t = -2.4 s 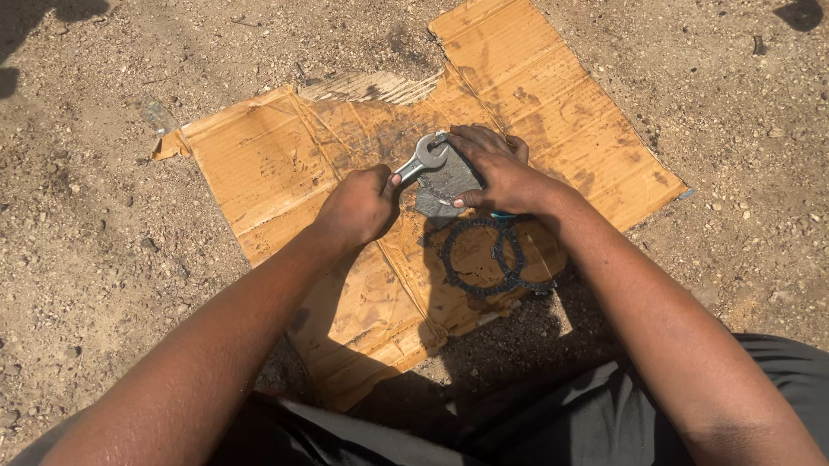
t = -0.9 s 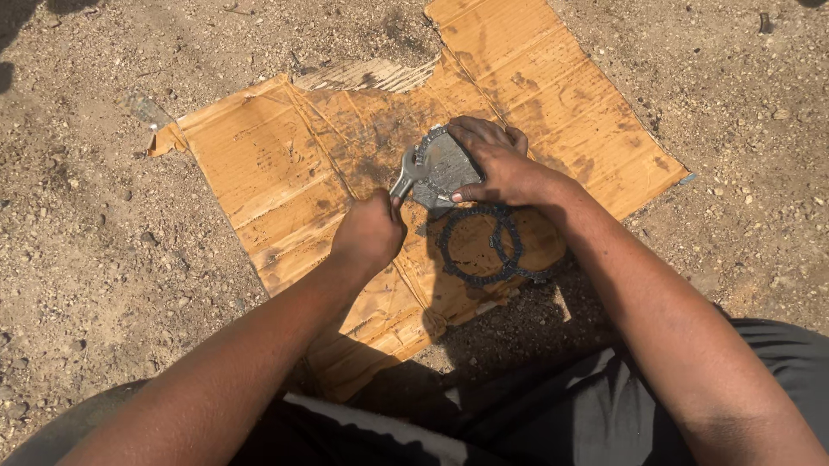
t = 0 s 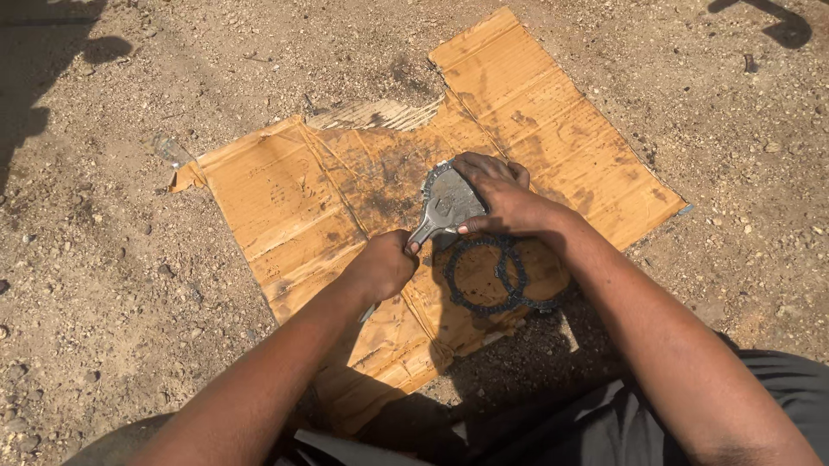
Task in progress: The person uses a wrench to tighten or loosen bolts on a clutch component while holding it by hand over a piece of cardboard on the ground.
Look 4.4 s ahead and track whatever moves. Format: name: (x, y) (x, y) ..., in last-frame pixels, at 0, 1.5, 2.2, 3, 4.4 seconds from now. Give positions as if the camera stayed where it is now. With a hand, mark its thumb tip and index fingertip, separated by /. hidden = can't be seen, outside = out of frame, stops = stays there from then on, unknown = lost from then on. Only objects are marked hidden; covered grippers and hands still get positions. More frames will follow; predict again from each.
silver open-end wrench: (407, 254) (399, 189) (400, 221) (419, 211) (409, 228)
toothed metal clutch plate ring: (460, 195) (468, 185) stops
left hand: (414, 228)/(407, 233) (401, 182)/(401, 179) (405, 213)/(405, 215) (424, 205)/(420, 216) (420, 210)/(416, 210)
right hand: (458, 222)/(455, 151) (457, 212)/(471, 144) stops

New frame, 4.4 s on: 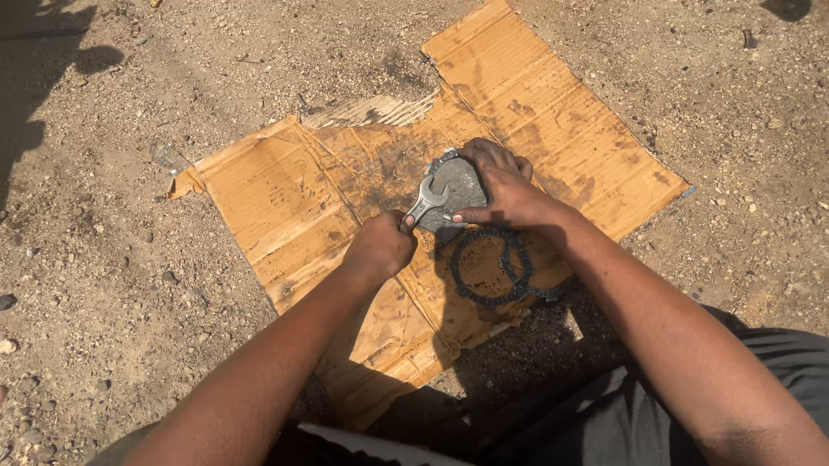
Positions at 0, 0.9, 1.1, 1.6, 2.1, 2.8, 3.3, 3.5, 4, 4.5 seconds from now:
silver open-end wrench: (402, 228) (409, 241) (404, 217) (384, 194) (392, 234) (419, 147) (545, 203) (534, 182) (520, 185) (516, 194)
toothed metal clutch plate ring: (462, 185) (461, 190) (461, 176) (462, 172) (464, 179) (472, 186) (461, 195) (448, 192) (440, 181) (420, 183)
left hand: (412, 209)/(409, 209) (414, 230)/(405, 231) (410, 231)/(404, 230) (386, 192)/(390, 211) (401, 221)/(399, 224) (421, 153)/(431, 160) (430, 216)/(439, 184) (425, 230)/(426, 212) (457, 217)/(455, 209) (454, 223)/(432, 157)
right hand: (457, 215)/(462, 142) (455, 221)/(463, 145) (456, 224)/(463, 150) (454, 211)/(469, 146) (456, 209)/(468, 148) (462, 184)/(460, 150) (534, 206)/(535, 230) (530, 185)/(532, 211) (514, 176)/(503, 192) (517, 200)/(521, 209)

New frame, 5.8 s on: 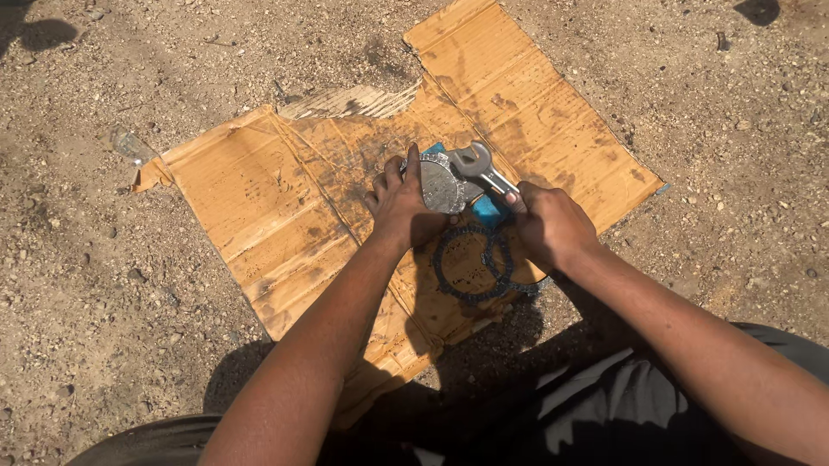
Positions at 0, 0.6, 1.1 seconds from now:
silver open-end wrench: (517, 198) (515, 225) (512, 222)

